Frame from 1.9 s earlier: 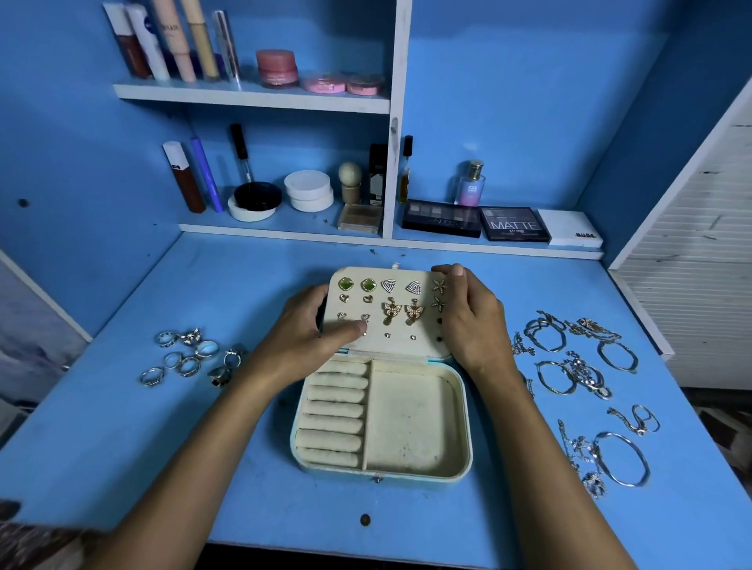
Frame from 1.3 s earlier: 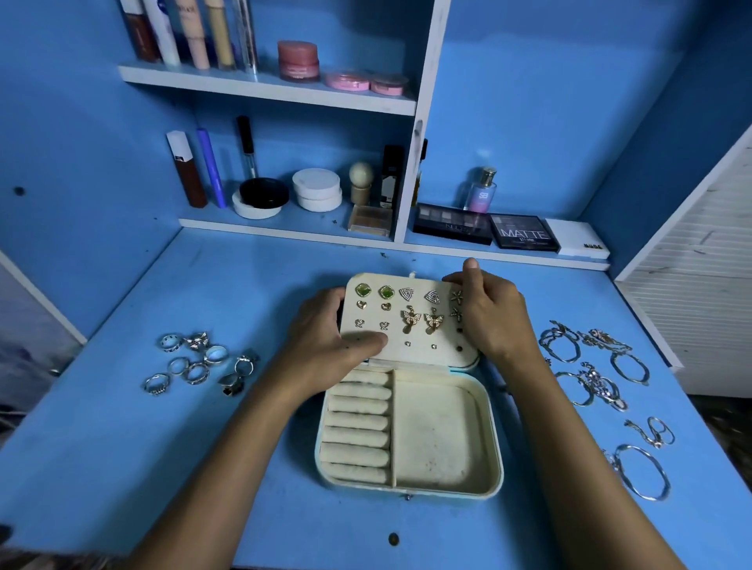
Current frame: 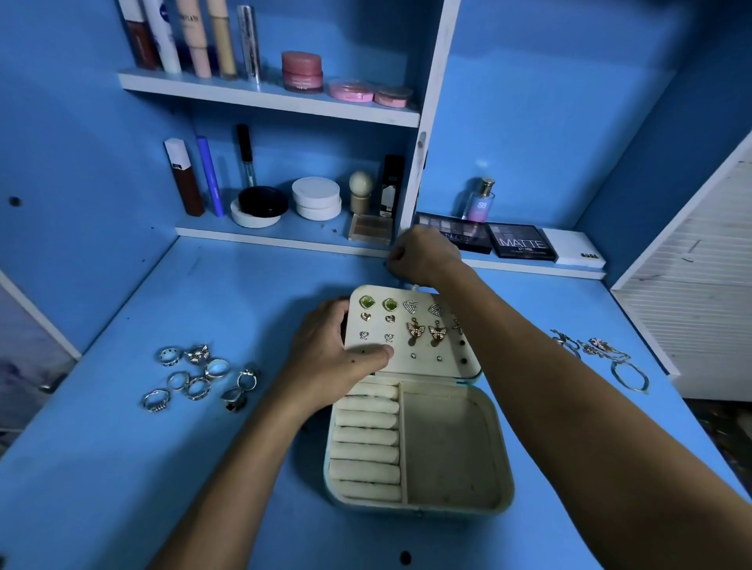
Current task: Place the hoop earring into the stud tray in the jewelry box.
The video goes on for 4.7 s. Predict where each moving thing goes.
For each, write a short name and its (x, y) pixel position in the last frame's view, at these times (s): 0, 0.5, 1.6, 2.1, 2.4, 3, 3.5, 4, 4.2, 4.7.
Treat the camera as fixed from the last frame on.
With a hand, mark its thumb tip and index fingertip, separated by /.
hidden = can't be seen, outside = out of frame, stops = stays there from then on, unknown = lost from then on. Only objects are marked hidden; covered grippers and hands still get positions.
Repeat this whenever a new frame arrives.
cream stud earring panel: (410, 331) (411, 331) (428, 362) (428, 388) stops
left hand: (391, 349)/(372, 313) (392, 349)/(371, 309) (394, 372)/(360, 324) (376, 392)/(372, 343) (367, 392)/(371, 352) stops
right hand: (395, 263)/(392, 266) (397, 262)/(403, 271) (451, 273)/(445, 274) (416, 316)/(409, 318) (407, 333)/(398, 333) (406, 342)/(395, 339) (408, 351)/(392, 341) (404, 353)/(387, 344) (404, 347)/(388, 349) (407, 345)/(399, 347)

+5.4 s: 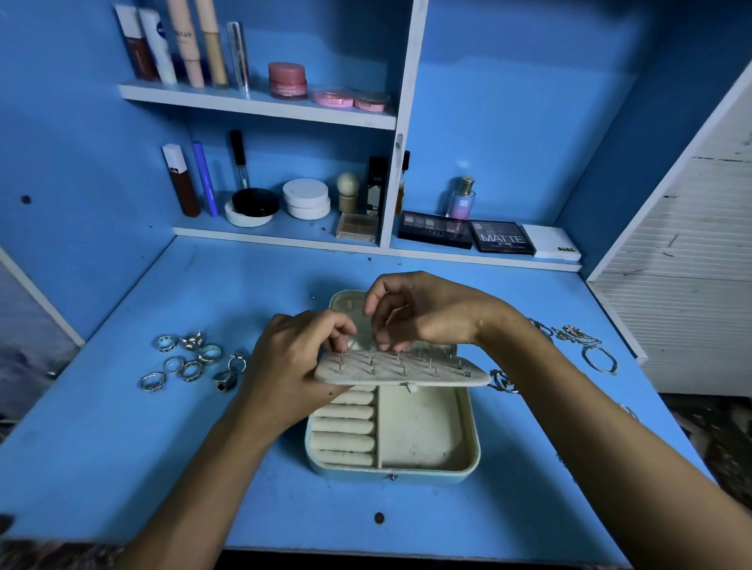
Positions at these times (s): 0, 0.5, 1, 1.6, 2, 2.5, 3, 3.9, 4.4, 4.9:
cream stud earring panel: (401, 368) (400, 367) (400, 366) (401, 366) (401, 366) (401, 367) (401, 365) (401, 364) (401, 344) (394, 311)
left hand: (349, 368)/(352, 332) (355, 371)/(351, 330) (359, 368)/(350, 331) (358, 370)/(350, 332) (359, 369)/(350, 331) (360, 371)/(349, 330) (364, 364)/(348, 331) (362, 364)/(349, 331) (373, 354)/(345, 311) (369, 336)/(341, 294)
right hand: (384, 342)/(371, 320) (378, 344)/(367, 320) (380, 344)/(367, 321) (382, 339)/(366, 320) (379, 342)/(363, 323) (375, 348)/(362, 330) (378, 342)/(361, 324) (374, 345)/(359, 323) (434, 253)/(424, 262) (480, 250)/(445, 263)

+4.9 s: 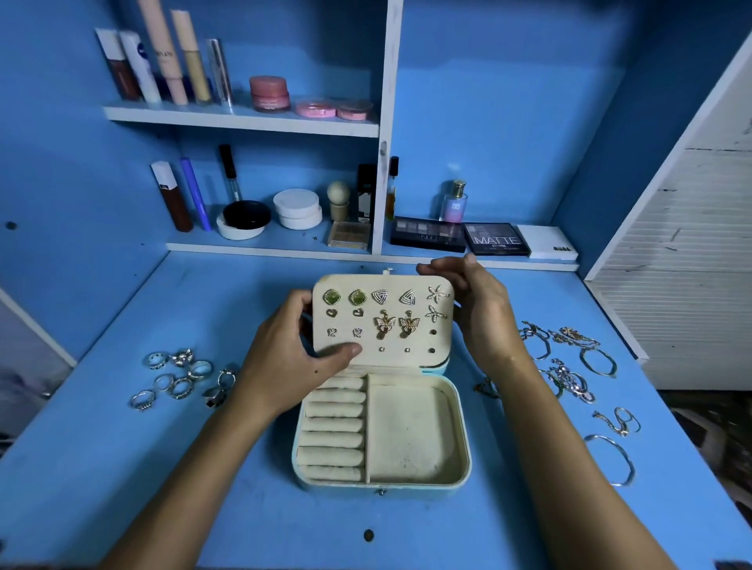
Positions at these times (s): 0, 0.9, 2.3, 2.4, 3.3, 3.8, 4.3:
left hand: (358, 347)/(328, 306) (262, 296)/(286, 280) (303, 303)/(313, 302) (308, 311)/(319, 310) (332, 349)/(337, 324) (334, 341)/(333, 317) (336, 348)/(339, 320)
right hand: (467, 255)/(432, 270) (444, 283)/(419, 283) (446, 286)/(420, 284) (446, 285)/(420, 283) (446, 284)/(421, 282) (446, 281)/(421, 277) (452, 279)/(424, 276)

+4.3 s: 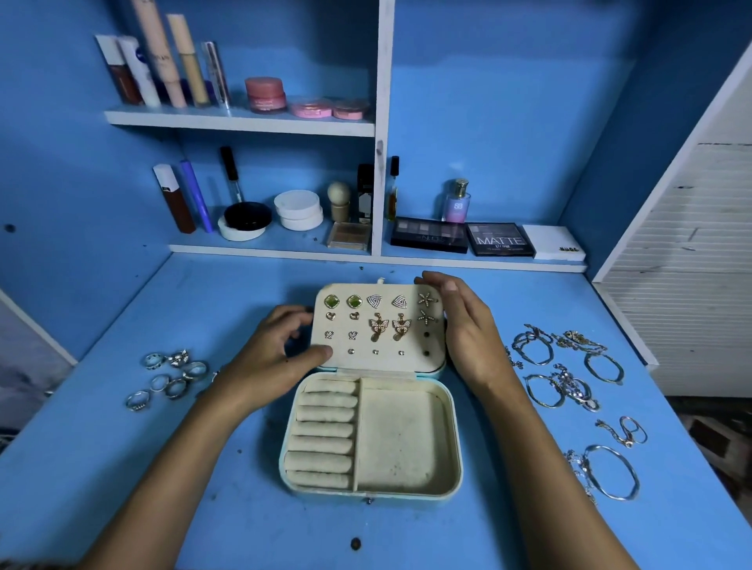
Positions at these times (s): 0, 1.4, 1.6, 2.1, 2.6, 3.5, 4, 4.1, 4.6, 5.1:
cream stud earring panel: (378, 328) (373, 329) (372, 329) (372, 325) (378, 328) (381, 389) stops
left hand: (329, 351)/(333, 322) (326, 347)/(331, 328) (325, 348)/(331, 328) (327, 351)/(323, 326) (324, 353)/(313, 338) (316, 385)/(296, 368) stops
right hand: (448, 281)/(420, 277) (364, 263)/(365, 270) (363, 255)/(370, 258) (379, 260)/(372, 266) (398, 259)/(391, 254) (341, 334)/(326, 338) (333, 351)/(321, 335) (333, 352)/(320, 337) (332, 356)/(320, 341) (333, 349)/(311, 344)

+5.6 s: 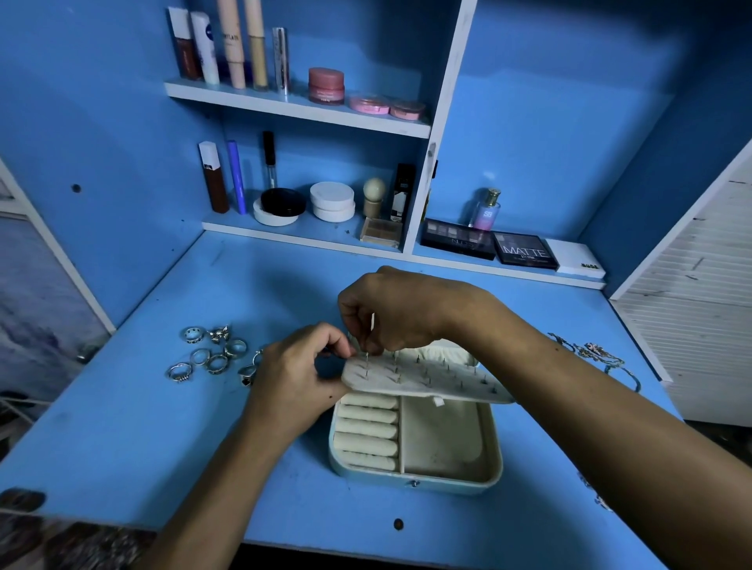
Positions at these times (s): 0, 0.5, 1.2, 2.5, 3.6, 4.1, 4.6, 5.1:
cream stud earring panel: (428, 377) (428, 375) (426, 377) (429, 371) (427, 371) (431, 336) (428, 317) (425, 325)
left hand: (358, 370)/(343, 351) (360, 365)/(346, 352) (362, 370)/(346, 355) (357, 366)/(344, 354) (361, 365)/(346, 354) (369, 348)/(350, 334) (364, 341)/(353, 318) (352, 328)/(357, 315)
right hand: (381, 334)/(360, 333) (377, 342)/(359, 332) (376, 347)/(348, 315) (375, 342)/(348, 321) (374, 321)/(357, 300) (486, 304)/(476, 307) (490, 326)/(481, 315) (480, 334)/(481, 322)

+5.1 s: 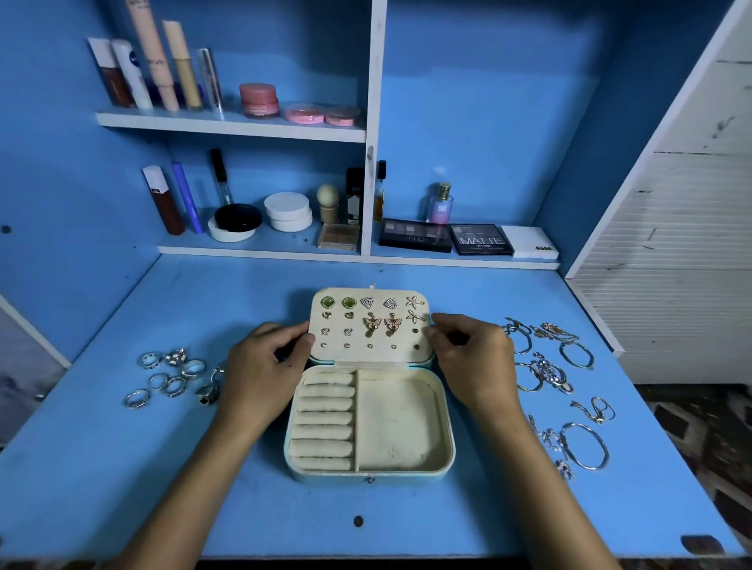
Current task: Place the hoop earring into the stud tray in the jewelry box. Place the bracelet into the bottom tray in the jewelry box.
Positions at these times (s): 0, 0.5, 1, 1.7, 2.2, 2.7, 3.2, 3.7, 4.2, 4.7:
large silver hoop: (584, 447) (584, 447) (584, 447) (584, 447) (582, 449) (584, 392) (583, 386) (570, 372) (498, 355) (441, 369)
silver hoop: (518, 340) (518, 340) (518, 340) (518, 340) (519, 338) (520, 350) (519, 351) (498, 339) (411, 362) (383, 406)
left hand: (307, 336)/(313, 322) (303, 332)/(310, 321) (408, 296)/(414, 291) (533, 346)/(519, 316) (528, 352)/(505, 320) (512, 324)/(511, 326) (519, 337)/(519, 334) (507, 311)/(511, 316) (411, 341)/(414, 343) (389, 378)/(397, 372)
right hand: (433, 327)/(434, 315) (436, 330)/(434, 321) (520, 331)/(513, 322) (596, 423)/(579, 406) (595, 432)/(582, 426) (602, 386)/(595, 382) (600, 378)/(595, 379) (583, 365)/(586, 368) (513, 343)/(509, 349) (457, 353)/(453, 359)

